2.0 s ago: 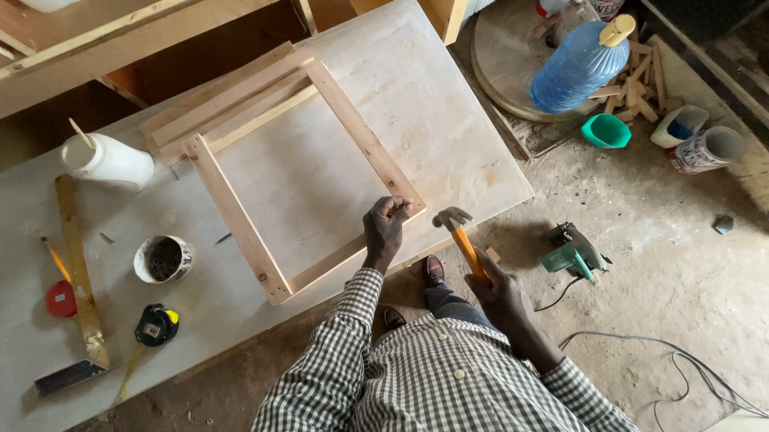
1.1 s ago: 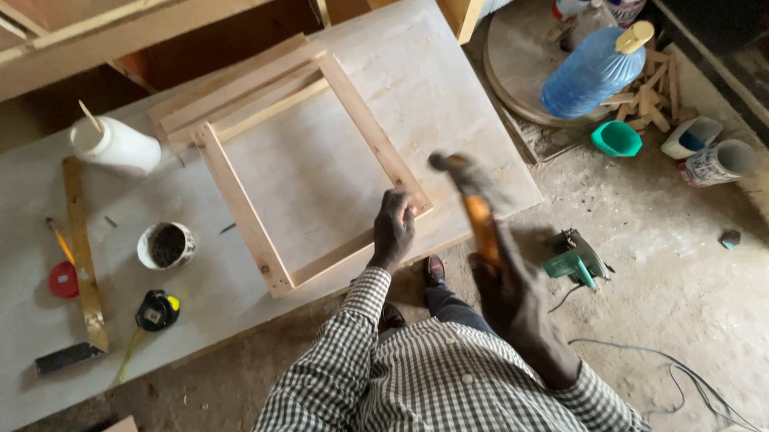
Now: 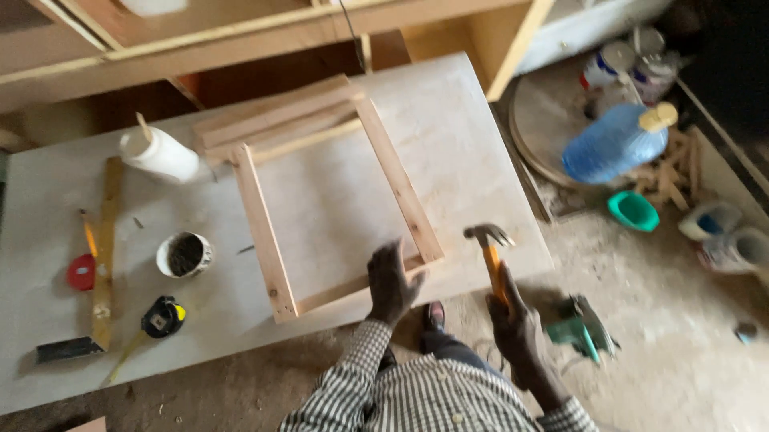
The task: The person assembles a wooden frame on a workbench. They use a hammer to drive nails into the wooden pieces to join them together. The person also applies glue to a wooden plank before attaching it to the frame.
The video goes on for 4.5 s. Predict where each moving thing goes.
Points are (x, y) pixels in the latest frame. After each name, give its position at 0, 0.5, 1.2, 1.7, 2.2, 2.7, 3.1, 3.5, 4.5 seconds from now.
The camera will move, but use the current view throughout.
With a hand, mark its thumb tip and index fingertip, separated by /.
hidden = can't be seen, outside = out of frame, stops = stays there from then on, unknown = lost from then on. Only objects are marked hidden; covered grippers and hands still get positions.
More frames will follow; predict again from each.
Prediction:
claw hammer with orange and black handle: (496, 275) (493, 212) (486, 204) (489, 206) (489, 199) (489, 198) (484, 193) (419, 122) (403, 82)
small metal nail: hidden hidden hidden (182, 216) (356, 96) (381, 97) (376, 101) (377, 100) (371, 94)
left hand: (423, 271)/(401, 239) (400, 296)/(404, 274) (173, 249)/(175, 251) (174, 218)/(168, 224) (352, 94)/(353, 95) (375, 96)/(379, 96) (374, 101)/(379, 102) (374, 99)/(378, 101) (365, 103)/(372, 88)
right hand: (493, 296)/(506, 266) (484, 215)/(481, 217) (474, 212)/(476, 214) (476, 213)/(478, 213) (477, 203)/(477, 206) (477, 199)/(478, 203) (475, 200)/(473, 191) (415, 137)/(416, 124) (397, 104)/(409, 67)

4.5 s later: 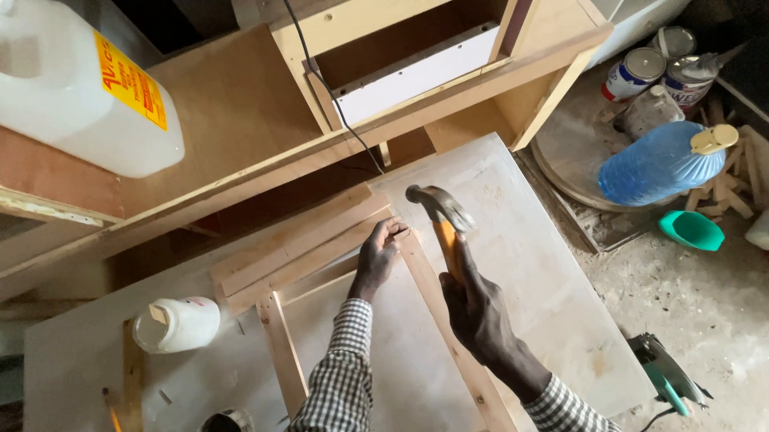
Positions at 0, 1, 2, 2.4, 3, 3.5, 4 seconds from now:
claw hammer with orange and black handle: (452, 257) (491, 273) (491, 280) (481, 279) (480, 283) (476, 256) (462, 230)
left hand: (398, 243)/(402, 221) (405, 242)/(407, 233) (400, 253)/(409, 231) (397, 254)/(408, 230) (406, 243)/(414, 230) stops
right hand: (448, 283)/(457, 240) (489, 280)/(490, 255) (488, 292)/(488, 263) (478, 294)/(480, 262) (472, 298)/(478, 264) (473, 262)/(472, 244) (461, 231)/(453, 218)

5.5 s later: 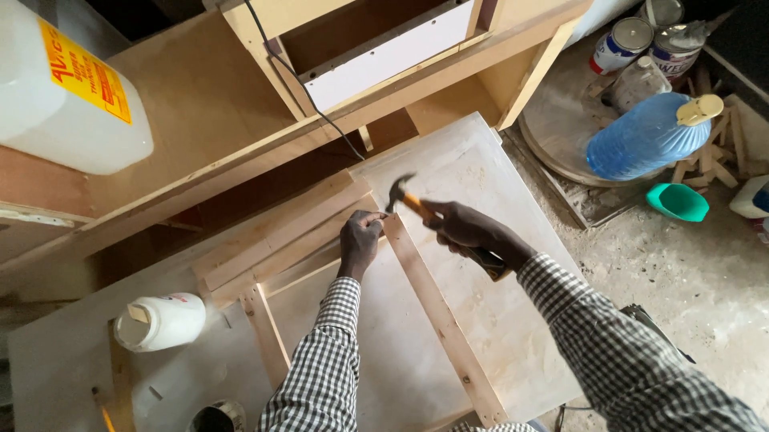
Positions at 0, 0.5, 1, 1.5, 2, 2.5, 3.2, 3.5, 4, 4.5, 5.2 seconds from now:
claw hammer with orange and black handle: (430, 218) (437, 213) (453, 226) (464, 226) (419, 233) (457, 243) (509, 279) (508, 276) (495, 250) (444, 242) (457, 233)
left hand: (382, 224)/(387, 217) (381, 222)/(386, 217) (380, 225)/(385, 219) (379, 221)/(386, 213) (382, 235)/(386, 224) (381, 228)/(387, 220) (395, 227)/(409, 203) (388, 215)/(409, 218) (380, 182)/(393, 203) (373, 203)/(375, 209) (367, 199)/(374, 210)
right hand: (429, 221)/(420, 208) (435, 234)/(431, 193) (436, 258)/(433, 266) (457, 255)/(465, 226) (426, 262)/(431, 265) (452, 269)/(456, 228) (499, 286)/(507, 256) (497, 286)/(508, 255) (497, 252)/(496, 231) (446, 252)/(442, 231) (456, 241)/(456, 217)

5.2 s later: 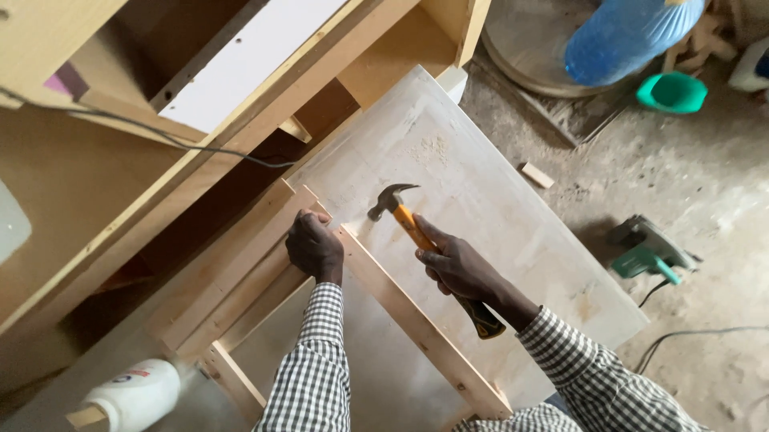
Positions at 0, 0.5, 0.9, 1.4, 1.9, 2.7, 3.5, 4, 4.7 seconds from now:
claw hammer with orange and black handle: (421, 240) (361, 292) (207, 359) (263, 319) (456, 265) (501, 276) (395, 278) (524, 305) (519, 346)
left hand: (310, 218)/(324, 226) (249, 293)/(250, 299) (246, 298)/(239, 304) (252, 293)/(246, 292) (253, 292)/(250, 295) (378, 270)/(316, 249) (369, 284)/(317, 265) outside outside
right hand: (421, 252)/(416, 218) (387, 310)/(341, 279) (228, 369)/(198, 361) (273, 328)/(257, 310) (447, 283)/(452, 268) (495, 291)/(489, 269) (398, 298)/(380, 257) (509, 322)/(516, 312) (503, 355)/(508, 347)

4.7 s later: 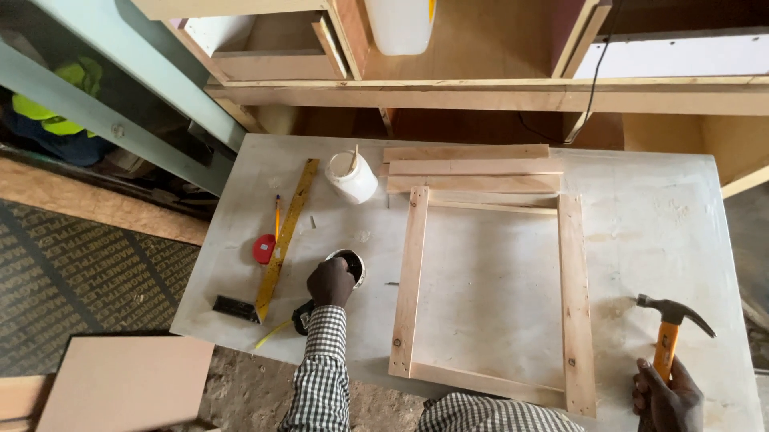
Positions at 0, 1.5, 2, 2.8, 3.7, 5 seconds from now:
claw hammer with orange and black handle: (662, 362) (625, 263) (604, 213) (730, 230) (645, 272) hidden
left hand: (339, 277)/(345, 281) (561, 186)/(566, 189) (561, 193)/(561, 191) (573, 218)/(567, 158) (554, 219)/(554, 186) unknown
right hand: (641, 358)/(646, 359) (609, 274)/(610, 269) (594, 232)/(610, 193) (670, 227)/(675, 215) (630, 286)/(656, 269) unknown

